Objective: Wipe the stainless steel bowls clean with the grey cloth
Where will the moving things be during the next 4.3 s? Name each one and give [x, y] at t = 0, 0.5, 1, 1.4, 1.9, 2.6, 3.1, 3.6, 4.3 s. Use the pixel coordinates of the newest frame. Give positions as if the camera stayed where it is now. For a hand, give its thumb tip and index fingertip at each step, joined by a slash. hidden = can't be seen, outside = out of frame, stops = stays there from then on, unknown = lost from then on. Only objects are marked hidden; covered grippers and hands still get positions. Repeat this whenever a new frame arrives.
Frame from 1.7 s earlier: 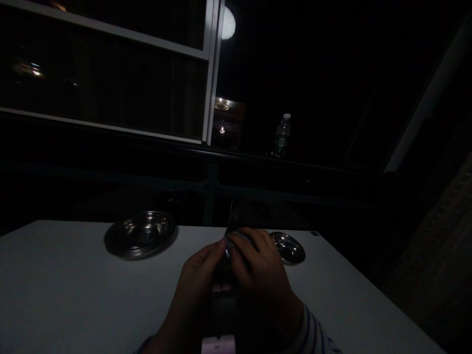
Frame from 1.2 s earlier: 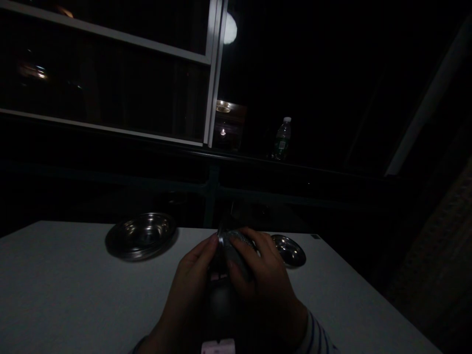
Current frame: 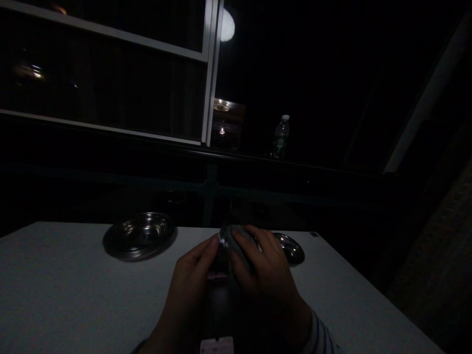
deep stainless steel bowl: [227, 245] [226, 240] [231, 250] [228, 247] [225, 251] [225, 251] [222, 245] [224, 253] [227, 258]
grey cloth: [241, 248] [232, 249] [246, 251] [243, 246] [239, 249] [234, 249] [223, 256] [235, 249] [243, 252]
left hand: [221, 239]/[229, 233] [217, 235]/[223, 232] [225, 241]/[235, 240] [222, 239]/[233, 238] [222, 237]/[228, 257] [213, 235]/[227, 243] [205, 232]/[215, 239] [215, 237]/[216, 259] [220, 243]/[219, 267]
right hand: [235, 254]/[231, 232] [226, 261]/[219, 245] [249, 244]/[245, 224] [240, 252]/[234, 232] [239, 253]/[233, 234] [227, 260]/[220, 244] [214, 269]/[207, 256] [229, 259]/[224, 240] [243, 249]/[237, 232]

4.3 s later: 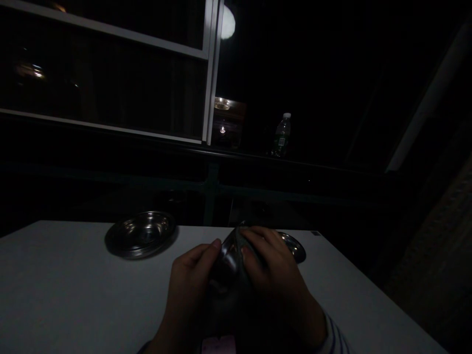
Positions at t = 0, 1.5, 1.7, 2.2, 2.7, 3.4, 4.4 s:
deep stainless steel bowl: [229, 258] [227, 252] [225, 246] [228, 249] stops
grey cloth: [245, 252] [241, 247] [230, 256] [235, 255] [238, 254] [246, 253] [240, 253]
left hand: [223, 242]/[221, 266] [221, 241]/[222, 258] [214, 236]/[215, 254] [217, 241]/[216, 264] [219, 241]/[219, 259] [219, 234]/[224, 250] [224, 238]/[226, 256]
right hand: [246, 248]/[239, 231] [236, 256]/[230, 238] [223, 267]/[215, 250] [233, 261]/[225, 248] [232, 261]/[225, 246] [244, 251]/[237, 234] [236, 261]/[228, 247]

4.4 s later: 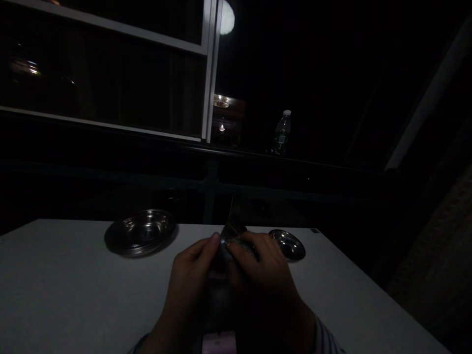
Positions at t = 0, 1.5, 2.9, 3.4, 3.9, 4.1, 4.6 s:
deep stainless steel bowl: [229, 246] [230, 247] hidden hidden [217, 237] [222, 238] [229, 249]
grey cloth: [239, 250] [236, 252] [217, 260] [219, 257] [218, 260] [222, 257] [248, 248]
left hand: [223, 235]/[225, 254] [216, 235]/[230, 242] unknown
right hand: [235, 258]/[227, 244] [229, 261]/[220, 250] [207, 278]/[202, 269] [210, 275]/[203, 266] [211, 273]/[204, 266] [217, 267]/[209, 258] [248, 242]/[242, 228]

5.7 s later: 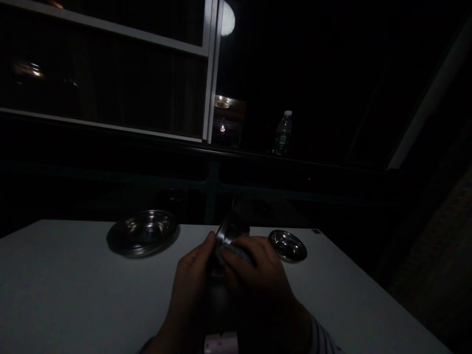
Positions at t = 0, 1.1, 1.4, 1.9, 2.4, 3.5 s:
deep stainless steel bowl: [229, 244] [234, 250] [235, 259] [234, 252] [229, 245] [229, 244]
grey cloth: [237, 255] [239, 256] [248, 252] [239, 246] [230, 249] [229, 249]
left hand: [220, 234]/[226, 252] [224, 238]/[224, 264] [230, 243]/[232, 268] [230, 242]/[236, 259] [217, 236]/[226, 244] [223, 239]/[224, 254]
right hand: [232, 260]/[223, 248] [232, 261]/[224, 251] [247, 249]/[239, 236] [238, 254]/[232, 242] [222, 264]/[218, 244] [224, 264]/[215, 249]

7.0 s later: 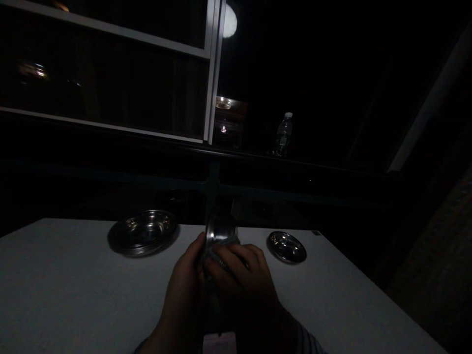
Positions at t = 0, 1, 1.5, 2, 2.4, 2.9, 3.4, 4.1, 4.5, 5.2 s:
deep stainless steel bowl: [221, 242] [226, 248] [227, 245] [226, 243] [227, 243] [227, 244] [229, 250] [232, 258] [229, 256] [233, 262]
grey cloth: [221, 255] [231, 249] [235, 244] [232, 247] [235, 246] [233, 247] [239, 246] [244, 251] [238, 247] [252, 255]
left hand: [208, 236]/[213, 242] [214, 241]/[220, 242] [219, 237]/[231, 242] [214, 233]/[221, 239] [222, 233]/[232, 244] [223, 236]/[232, 246] [228, 240]/[235, 254] [231, 246]/[229, 270] [223, 242]/[219, 270] [221, 241]/[225, 272]
right hand: [214, 273]/[206, 262] [228, 264]/[218, 250] [233, 258]/[223, 244] [228, 268]/[218, 251] [230, 262]/[222, 244] [230, 262]/[218, 246] [238, 256]/[229, 237] [247, 250]/[240, 230] [236, 259]/[227, 242] [253, 246]/[245, 229]

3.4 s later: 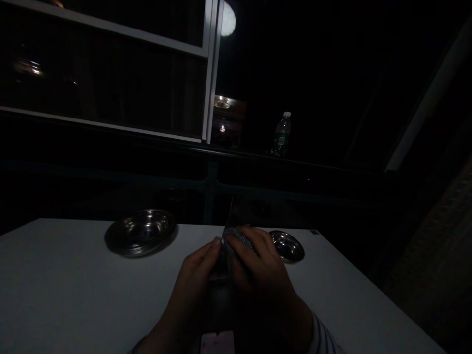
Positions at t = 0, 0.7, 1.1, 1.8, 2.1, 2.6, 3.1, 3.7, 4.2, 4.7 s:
deep stainless steel bowl: [227, 250] [231, 258] [227, 256] [231, 261] [227, 257] [229, 260] [223, 250] [224, 253] [216, 245] [217, 244]
grey cloth: [237, 246] [242, 251] [237, 247] [250, 255] [234, 252] [243, 255] [227, 255] [232, 251] [212, 266] [212, 262]
left hand: [227, 240]/[233, 254] [230, 246]/[227, 270] [221, 242]/[217, 270] [219, 241]/[223, 271] [213, 237]/[222, 262] [213, 238]/[229, 258] [199, 235]/[220, 251] [203, 236]/[221, 258] [191, 231]/[202, 241] [200, 229]/[208, 250]
right hand: [236, 256]/[227, 237] [245, 249]/[238, 230] [235, 259]/[225, 242] [251, 246]/[243, 229] [230, 266]/[220, 249] [245, 247]/[236, 228] [218, 271]/[208, 256] [226, 263]/[218, 248] [203, 287]/[192, 271] [209, 280]/[199, 266]

